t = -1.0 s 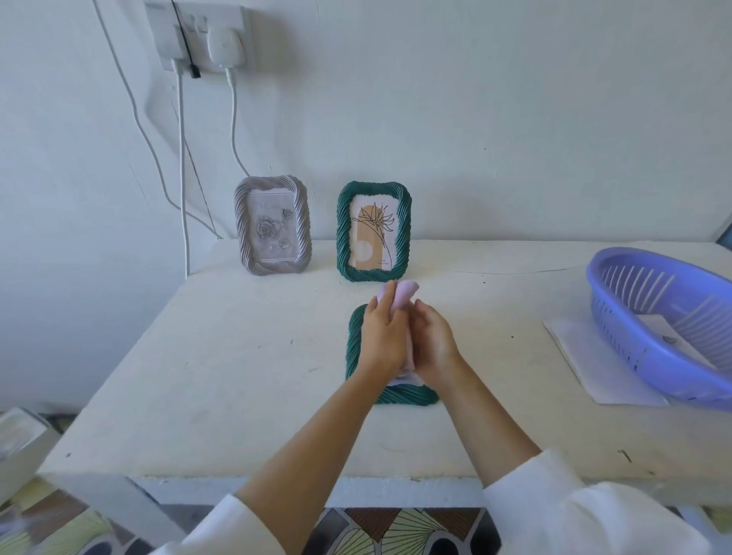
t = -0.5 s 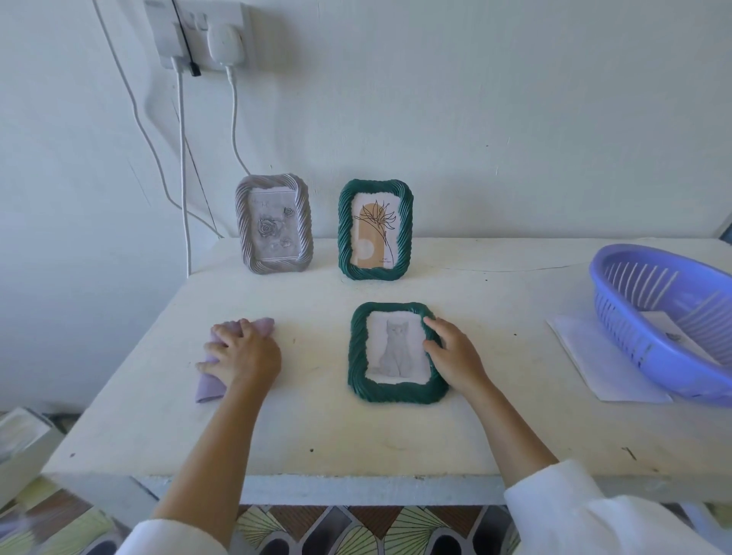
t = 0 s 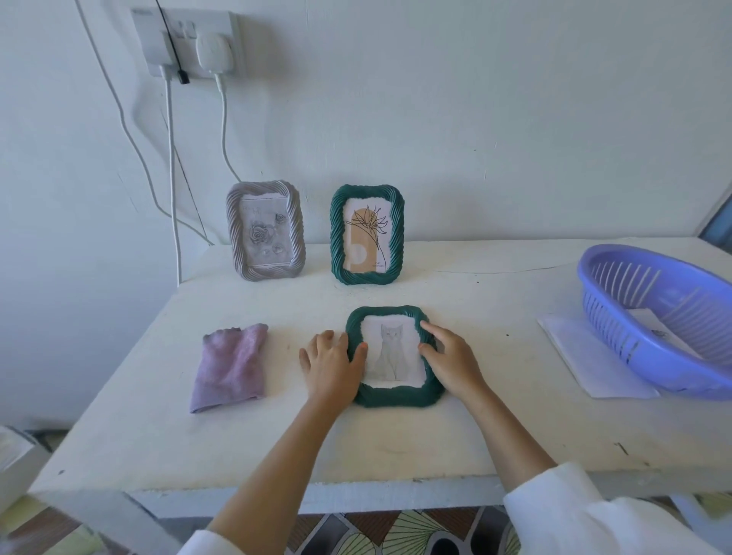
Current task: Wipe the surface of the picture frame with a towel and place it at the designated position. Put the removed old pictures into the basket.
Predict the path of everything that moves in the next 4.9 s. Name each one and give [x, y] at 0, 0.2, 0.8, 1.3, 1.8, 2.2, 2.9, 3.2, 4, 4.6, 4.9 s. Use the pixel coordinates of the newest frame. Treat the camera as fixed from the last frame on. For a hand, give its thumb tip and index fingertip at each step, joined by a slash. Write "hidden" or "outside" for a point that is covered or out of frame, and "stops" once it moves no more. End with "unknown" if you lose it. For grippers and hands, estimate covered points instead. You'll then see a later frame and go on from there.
green frame with cat picture: [393, 356] [394, 355] [408, 322] [474, 265] [488, 229] [479, 232] stops
stack of paper rose pictures: [591, 358] [591, 358] [591, 358] [591, 358] [591, 358] [591, 358] [591, 358] [591, 358] [591, 358] [578, 337] [588, 322]
left hand: [361, 342]/[349, 339] [361, 348]/[348, 333] [375, 320]/[366, 288] [443, 269]/[432, 239] [457, 238]/[459, 206] [451, 248]/[451, 215] [447, 258]/[443, 226] [438, 273]/[434, 250] [420, 366]/[415, 344] [490, 365]/[484, 343] [509, 358]/[505, 335]
right hand: [422, 346]/[421, 320] [422, 349]/[422, 319] [434, 331]/[430, 299] [497, 281]/[490, 257] [506, 251]/[500, 228] [498, 250]/[491, 229] [506, 256]/[508, 233] [509, 271]/[507, 247] [519, 379]/[511, 348] [582, 363]/[581, 339] [610, 350]/[595, 319]

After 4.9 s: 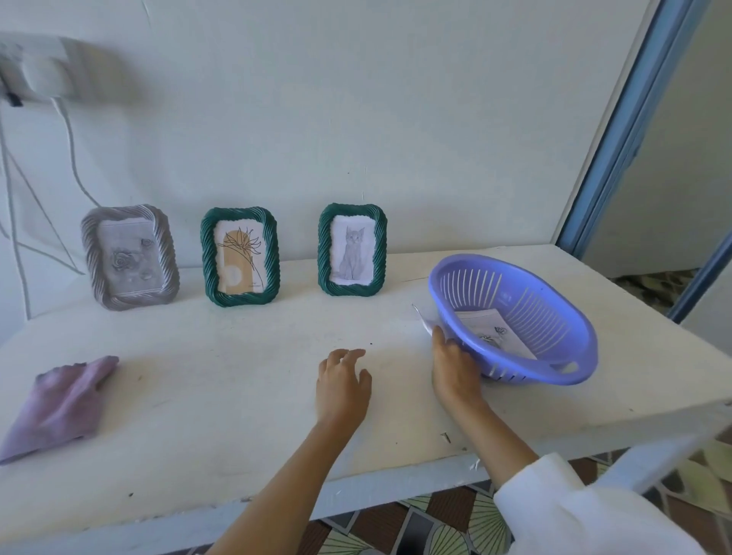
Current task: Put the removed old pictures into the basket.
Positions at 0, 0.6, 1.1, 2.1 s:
stack of paper rose pictures: [432, 325] [402, 312] [398, 307] [492, 262]
left hand: [362, 366]/[362, 344] [378, 325]/[384, 314] [370, 335]/[378, 321] [442, 285]/[438, 282]
right hand: [448, 349]/[439, 322] [414, 336]/[410, 324] [421, 338]/[416, 335] [510, 287]/[504, 271]

